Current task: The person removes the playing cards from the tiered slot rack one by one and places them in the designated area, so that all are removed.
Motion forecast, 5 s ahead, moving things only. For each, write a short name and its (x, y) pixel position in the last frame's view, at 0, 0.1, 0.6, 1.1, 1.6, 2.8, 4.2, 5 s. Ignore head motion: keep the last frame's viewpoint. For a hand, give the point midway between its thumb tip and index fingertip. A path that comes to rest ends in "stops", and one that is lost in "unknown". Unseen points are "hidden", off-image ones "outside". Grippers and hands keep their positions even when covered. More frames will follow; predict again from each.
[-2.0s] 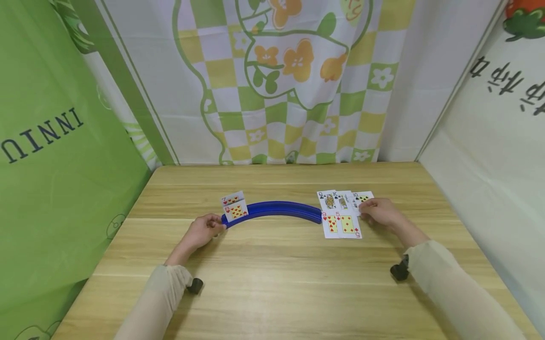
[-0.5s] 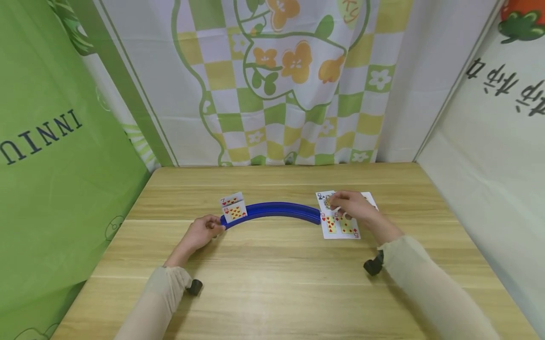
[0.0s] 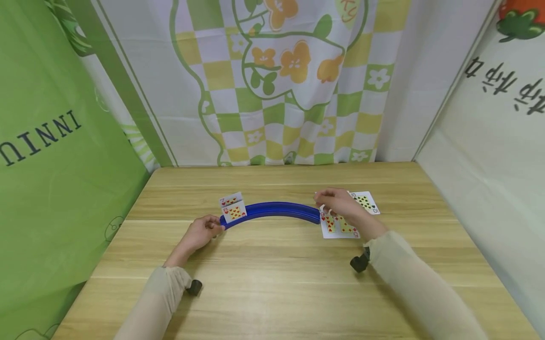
eight of hearts playing card: (236, 212) (236, 212) (236, 212) (236, 212) (236, 212) (236, 212) (235, 214) (247, 216)
right hand: (319, 198) (316, 197) (305, 199) (295, 198) (284, 199) (261, 202) (246, 205) (254, 201)

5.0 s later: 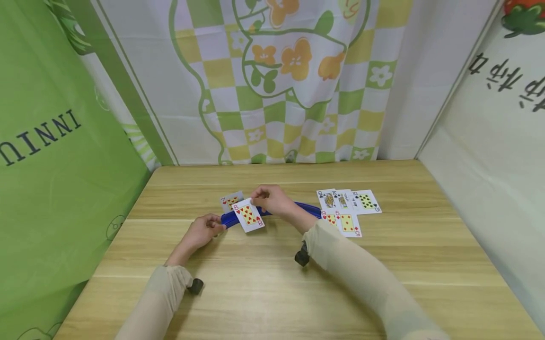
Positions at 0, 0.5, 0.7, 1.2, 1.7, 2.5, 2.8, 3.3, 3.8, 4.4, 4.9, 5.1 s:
eight of hearts playing card: (248, 215) (258, 214) (262, 213) (273, 208) (285, 207) (304, 203) (313, 203) (324, 203) (339, 206) (352, 212) (361, 220) (362, 221)
right hand: (255, 200) (264, 197) (268, 196) (280, 192) (293, 190) (313, 188) (322, 188) (334, 188) (349, 191) (361, 195) (368, 204) (370, 207)

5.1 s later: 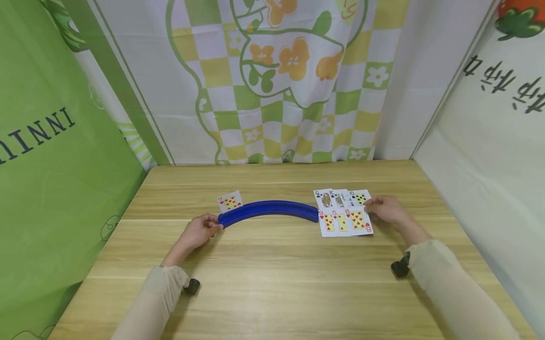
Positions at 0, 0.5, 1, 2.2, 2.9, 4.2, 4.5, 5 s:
right hand: (367, 207) (369, 203) (358, 198) (329, 193) (307, 190) (273, 192) (268, 191) (260, 192)

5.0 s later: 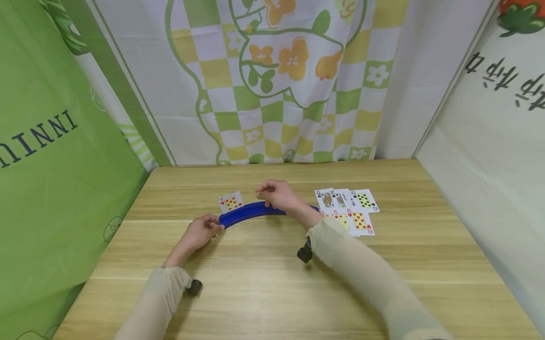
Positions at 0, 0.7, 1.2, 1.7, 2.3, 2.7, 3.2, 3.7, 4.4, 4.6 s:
seven of hearts playing card: (232, 203) (232, 203) (233, 204) (236, 199) (254, 199) (268, 198) (284, 197) (298, 197) (319, 198) (325, 199)
right hand: (260, 193) (249, 192) (243, 193) (247, 188) (264, 184) (277, 182) (294, 182) (308, 182) (329, 184) (335, 184)

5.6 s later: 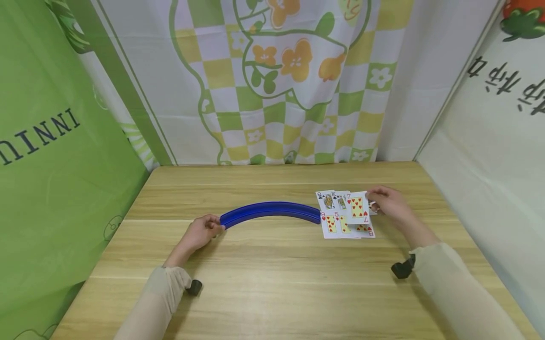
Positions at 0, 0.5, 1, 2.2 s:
seven of hearts playing card: (358, 208) (368, 214) (375, 222) (373, 225)
right hand: (368, 193) (379, 200) (383, 208) (376, 202)

